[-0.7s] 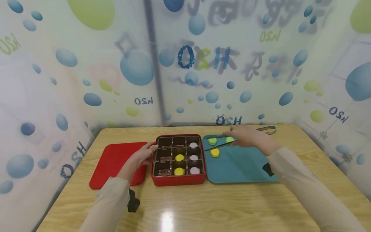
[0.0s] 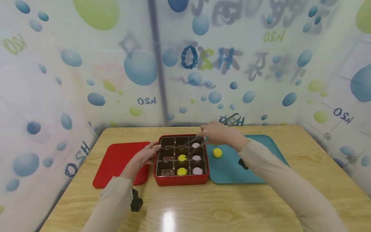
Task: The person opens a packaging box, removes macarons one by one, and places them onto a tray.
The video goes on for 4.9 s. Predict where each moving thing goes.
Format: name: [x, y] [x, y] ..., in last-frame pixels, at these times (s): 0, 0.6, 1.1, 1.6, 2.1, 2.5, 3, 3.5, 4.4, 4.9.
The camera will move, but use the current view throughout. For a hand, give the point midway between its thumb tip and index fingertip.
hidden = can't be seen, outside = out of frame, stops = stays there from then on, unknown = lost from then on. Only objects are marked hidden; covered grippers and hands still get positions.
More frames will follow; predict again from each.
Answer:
metal tongs: [212, 133] [199, 129] [197, 132] [203, 132] [214, 129] [226, 127] [249, 127] [264, 133] [256, 135] [238, 133]
yellow macaron: [183, 158] [183, 158] [181, 157] [181, 154] [186, 147] [196, 143] [218, 142] [237, 150] stops
right hand: [198, 142] [189, 141] [188, 143] [189, 144] [198, 138] [210, 136] [232, 136] [248, 144] [240, 143] [221, 142]

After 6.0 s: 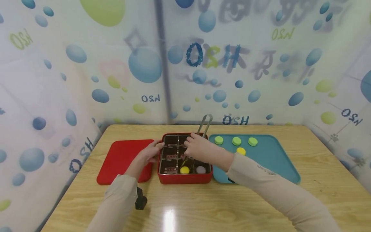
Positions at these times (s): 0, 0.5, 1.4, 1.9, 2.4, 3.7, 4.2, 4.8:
metal tongs: [197, 142] [203, 142] [233, 132] [259, 129] [283, 132] [289, 136] [256, 128] [232, 117]
yellow macaron: [184, 170] [184, 169] [204, 152] [227, 148] [250, 148] [259, 153] stops
right hand: [189, 154] [191, 153] [217, 142] [242, 140] [263, 142] [269, 145] [240, 136] [218, 127]

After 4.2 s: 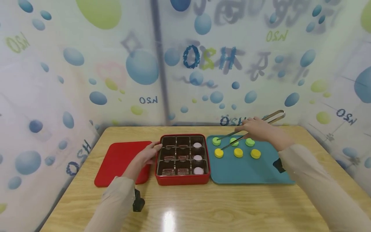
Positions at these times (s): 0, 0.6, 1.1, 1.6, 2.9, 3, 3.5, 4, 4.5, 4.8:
metal tongs: [252, 128] [229, 118] [215, 118] [208, 120] [241, 125] [246, 129] [245, 141] [244, 141] [245, 134] [232, 128]
lilac macaron: [197, 145] [197, 145] [197, 145] [197, 145] [212, 145] [218, 148] [224, 163] stops
right hand: [237, 136] [215, 128] [204, 128] [200, 132] [224, 136] [230, 140] [232, 154] [232, 154] [228, 144] [217, 139]

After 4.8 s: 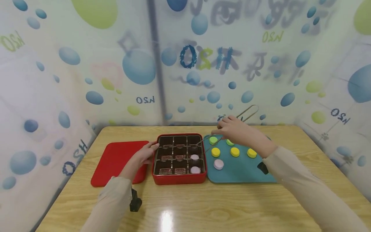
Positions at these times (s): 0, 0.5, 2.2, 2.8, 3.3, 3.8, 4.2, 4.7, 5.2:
metal tongs: [229, 128] [213, 127] [238, 124] [261, 135] [264, 140] [251, 138] [231, 134] [220, 134] [207, 141]
lilac macaron: [195, 157] [195, 157] [211, 145] [236, 158] [239, 163] stops
right hand: [215, 138] [202, 140] [222, 135] [245, 149] [249, 152] [235, 148] [218, 145] [211, 145] [198, 153]

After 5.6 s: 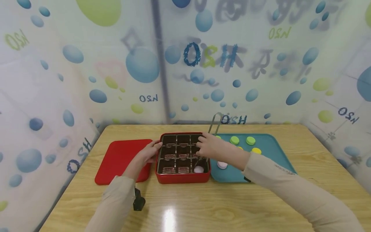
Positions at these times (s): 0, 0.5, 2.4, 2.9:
metal tongs: [209, 141] [220, 135] [291, 142] hidden
lilac macaron: [199, 169] [198, 163] [262, 165] [262, 165]
right hand: [200, 154] [207, 145] [273, 154] unknown

